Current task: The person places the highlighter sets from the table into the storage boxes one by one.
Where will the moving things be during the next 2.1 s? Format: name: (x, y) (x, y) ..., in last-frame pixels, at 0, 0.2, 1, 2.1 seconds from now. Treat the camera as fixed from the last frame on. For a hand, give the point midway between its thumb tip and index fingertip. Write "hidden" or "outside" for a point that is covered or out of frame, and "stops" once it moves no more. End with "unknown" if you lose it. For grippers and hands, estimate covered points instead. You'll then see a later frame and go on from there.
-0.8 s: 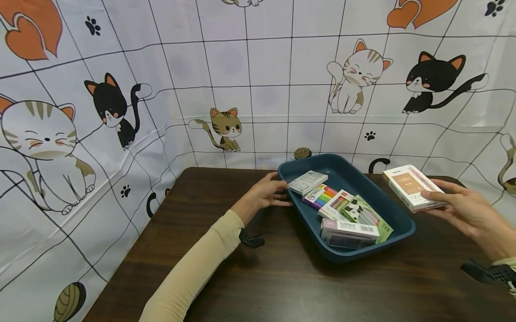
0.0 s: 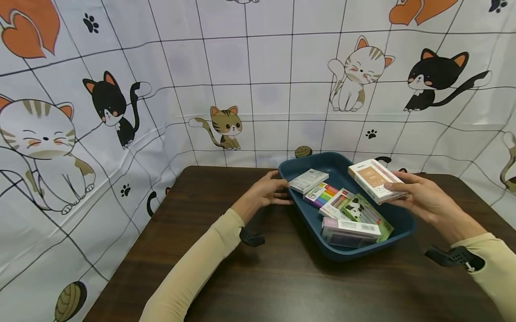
white and orange highlighter box: (377, 181) (371, 180) (353, 178) (331, 185)
right hand: (385, 178) (380, 177) (359, 174) (345, 173)

